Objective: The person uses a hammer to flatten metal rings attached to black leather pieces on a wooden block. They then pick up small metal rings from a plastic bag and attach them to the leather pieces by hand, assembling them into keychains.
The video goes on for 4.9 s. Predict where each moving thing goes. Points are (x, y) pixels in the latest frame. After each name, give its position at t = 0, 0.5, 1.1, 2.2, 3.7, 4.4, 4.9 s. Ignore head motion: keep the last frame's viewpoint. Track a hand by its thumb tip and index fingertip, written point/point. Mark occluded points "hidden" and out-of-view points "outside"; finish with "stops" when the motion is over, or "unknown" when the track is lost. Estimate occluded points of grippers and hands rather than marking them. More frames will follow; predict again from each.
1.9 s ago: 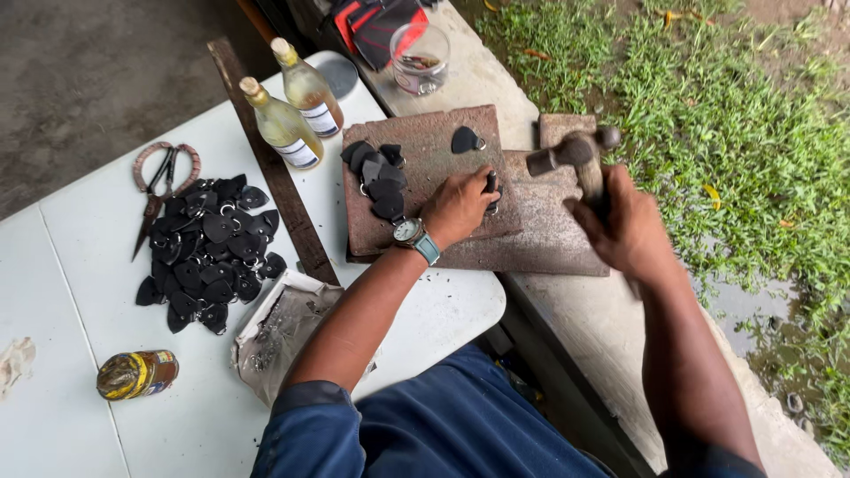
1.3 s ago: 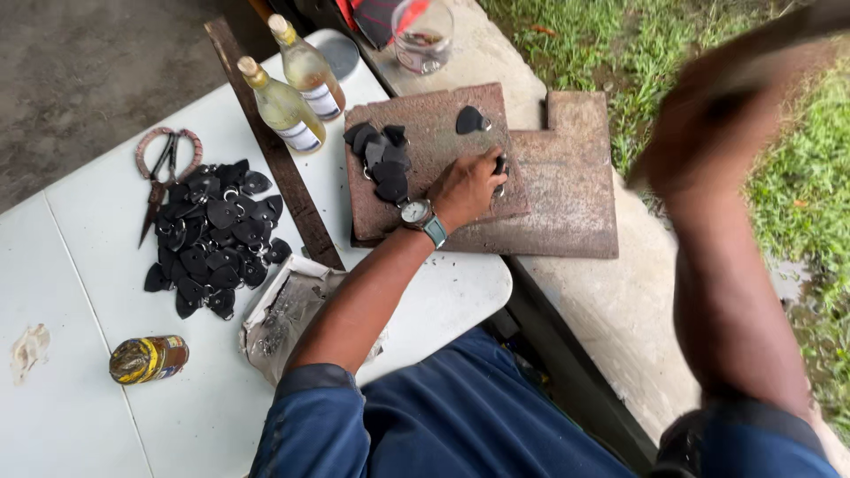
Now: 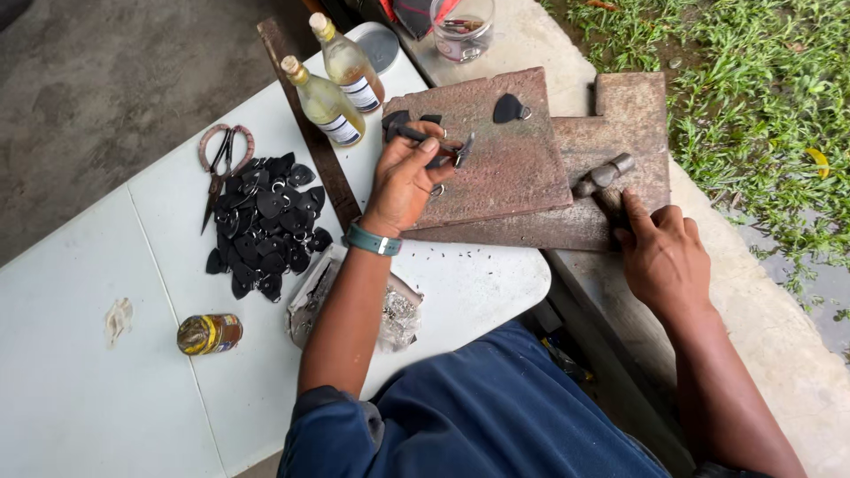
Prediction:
ball-peen hammer with wooden handle: (619, 212) (642, 239) (642, 239) (614, 218) (662, 174) (628, 197) (648, 224)
dark metal hole punch: (418, 137) (426, 191) (393, 152) (504, 143) (462, 127) (418, 151) (436, 133)
black leather fob with ring: (509, 109) (509, 109) (498, 114) (510, 170) (494, 147) hidden hidden
left hand: (430, 145)/(436, 138) (429, 195)/(432, 178) (419, 161)/(411, 159) (517, 158)/(510, 151) (469, 125)/(475, 125) (433, 157)/(428, 148) (453, 145)/(436, 143)
right hand: (620, 233)/(626, 195) (431, 242)/(431, 193) (496, 137)/(499, 111) (593, 226)/(609, 195) (653, 186)/(671, 154) (565, 211)/(570, 169) (446, 213)/(451, 168)

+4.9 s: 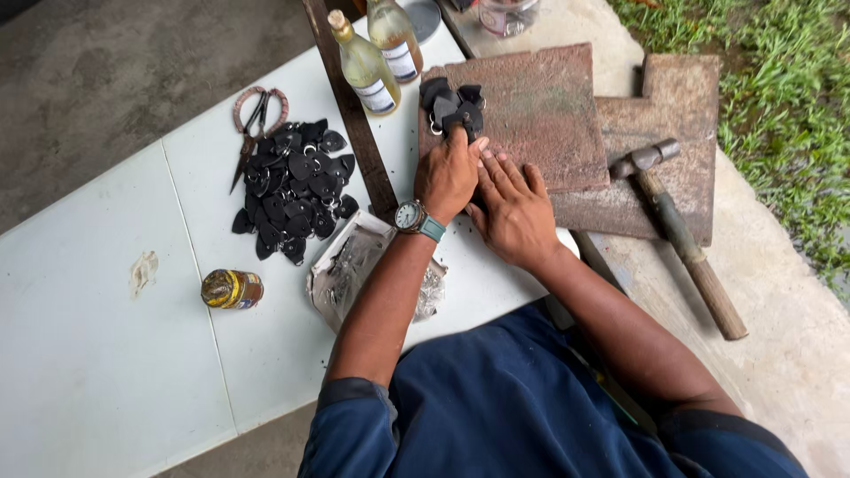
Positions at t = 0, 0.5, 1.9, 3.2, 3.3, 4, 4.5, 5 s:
dark metal hole punch: (467, 127) (415, 167) hidden hidden hidden hidden hidden hidden
torn white cardboard box: (359, 268) (359, 268) (347, 266) (356, 272) (361, 273) (367, 270) (360, 276) (364, 288)
clear plastic bag of metal rivets: (429, 289) (429, 289) (386, 278) (419, 267) (419, 267) (432, 267) (478, 275) (466, 263)
left hand: (484, 141)/(466, 138) (424, 193)/(411, 193) (334, 255)/(331, 246) (368, 303)/(359, 290) (369, 305)/(360, 292) (324, 270)/(316, 261) (305, 271)/(301, 263) (323, 282)/(308, 257)
right hand: (472, 208)/(482, 163) (471, 211)/(477, 162) (398, 270)/(379, 246) (446, 251)/(437, 232) (446, 249)/(438, 229) (467, 297)/(454, 282) (528, 289)/(512, 278) (524, 280)/(495, 263)

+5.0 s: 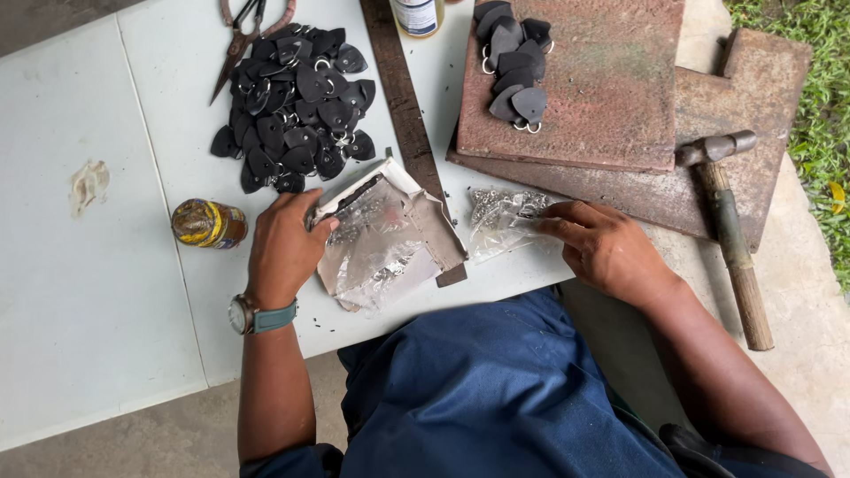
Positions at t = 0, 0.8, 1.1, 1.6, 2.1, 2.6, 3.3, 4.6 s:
black leather fob with ring: (529, 105) (529, 105) (527, 104) (524, 103) (521, 102) (528, 124) (570, 156) (639, 64)
torn white cardboard box: (385, 234) (393, 212) stops
clear plastic bag of metal rivets: (506, 220) (520, 218) (515, 206) (542, 207) stops
left hand: (334, 221)/(318, 189) (527, 171)/(513, 168) (542, 130)/(537, 113) (523, 93)/(546, 83) (509, 108)/(504, 81) (504, 135)/(502, 122) (541, 180)/(536, 170) (524, 122)/(508, 107)
right hand: (567, 246)/(539, 225) (541, 167)/(549, 157) (543, 204)/(541, 200) (521, 226)/(522, 211) (524, 217)/(529, 207) (537, 191)/(541, 184) (555, 183)/(562, 175) (662, 68)/(646, 58)

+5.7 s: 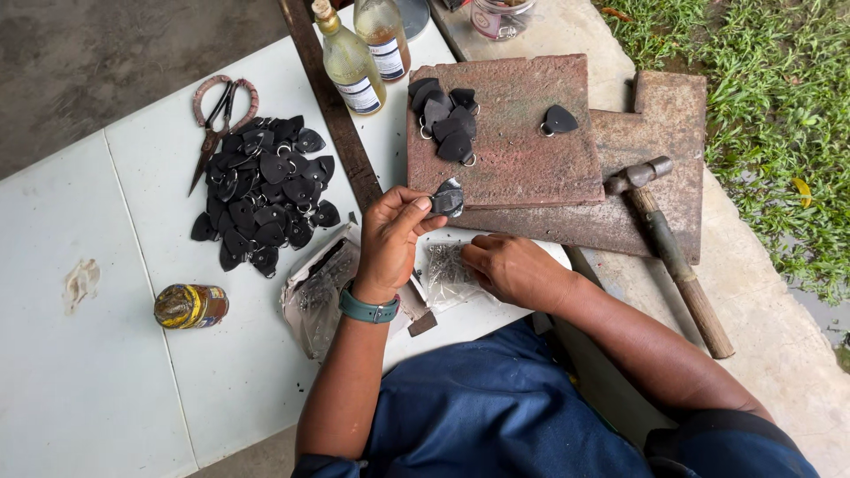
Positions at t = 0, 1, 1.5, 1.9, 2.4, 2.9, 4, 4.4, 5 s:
black leather fob with ring: (446, 199) (486, 204) (491, 205) (493, 220) (507, 230) (554, 122) (544, 134) stops
black leather fob with ring: (454, 147) (454, 147) (454, 147) (454, 147) (454, 147) (454, 147) (438, 186) (435, 221) (435, 243)
left hand: (423, 200)/(427, 200) (465, 213)/(470, 210) (475, 219)/(478, 214) (480, 228)/(480, 224) (481, 238)/(484, 235) (477, 185)/(460, 166) (433, 190)/(423, 193) (433, 221)/(431, 202) (446, 238)/(436, 227)
right hand: (474, 272)/(478, 263) (497, 221)/(514, 198) (495, 223)/(511, 189) (501, 235)/(492, 200) (500, 243)/(503, 230) (558, 135)/(551, 136) (474, 271)/(466, 272) (472, 275)/(466, 266) (471, 273)/(465, 255)

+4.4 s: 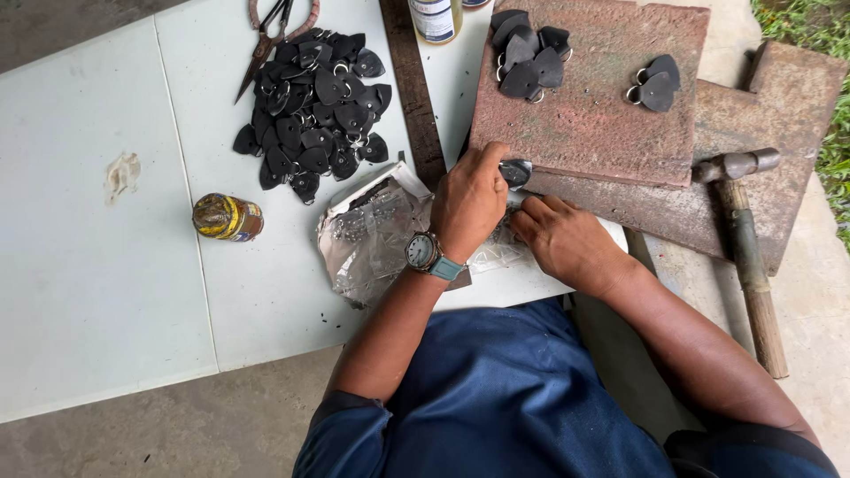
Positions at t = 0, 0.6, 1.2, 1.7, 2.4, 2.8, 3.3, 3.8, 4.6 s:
black leather fob with ring: (514, 173) (512, 196) (500, 187) (505, 187) (503, 184) (523, 191) (540, 198) (545, 206) (549, 211)
left hand: (496, 173)/(500, 151) (508, 195)/(499, 180) (503, 191)/(489, 180) (504, 192)/(501, 178) (485, 179)/(494, 184) (504, 189)/(509, 194) (525, 205)/(527, 205) (527, 206)/(534, 209) (540, 211)/(542, 207)
right hand: (525, 239)/(519, 228) (526, 236)/(523, 216) (550, 236)/(525, 215) (518, 239)/(520, 230) (531, 232)/(528, 222) (531, 216)/(538, 207) (539, 212)/(556, 185) (541, 224)/(539, 198) (560, 215)/(559, 204)

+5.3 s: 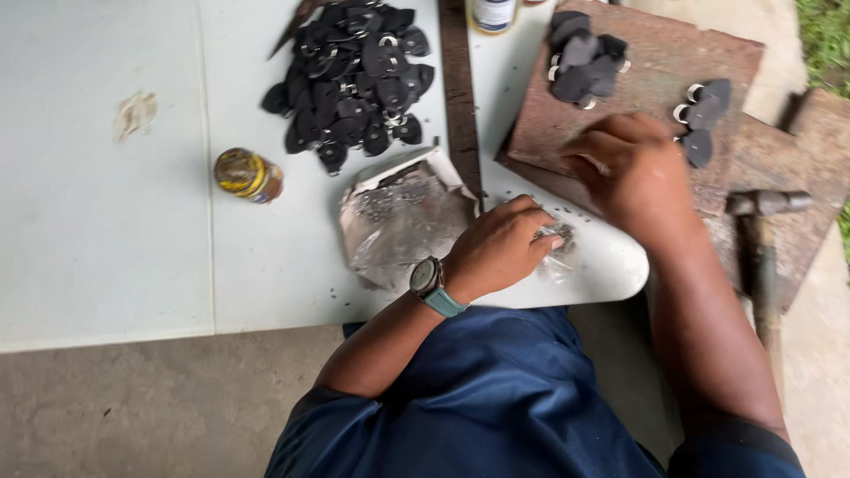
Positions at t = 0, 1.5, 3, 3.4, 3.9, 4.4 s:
black leather fob with ring: (572, 86) (572, 86) (595, 151) (604, 169) (610, 173) (611, 170)
left hand: (556, 243)/(548, 227) (425, 254)/(421, 213) (578, 156)/(574, 117) (589, 176)/(580, 146) (596, 186)/(586, 162) (590, 176)/(573, 159)
right hand: (570, 164)/(574, 153) (538, 217)/(535, 206) (616, 188)/(626, 181) (608, 193)/(621, 183) (611, 193)/(623, 185) (622, 188)/(632, 184)

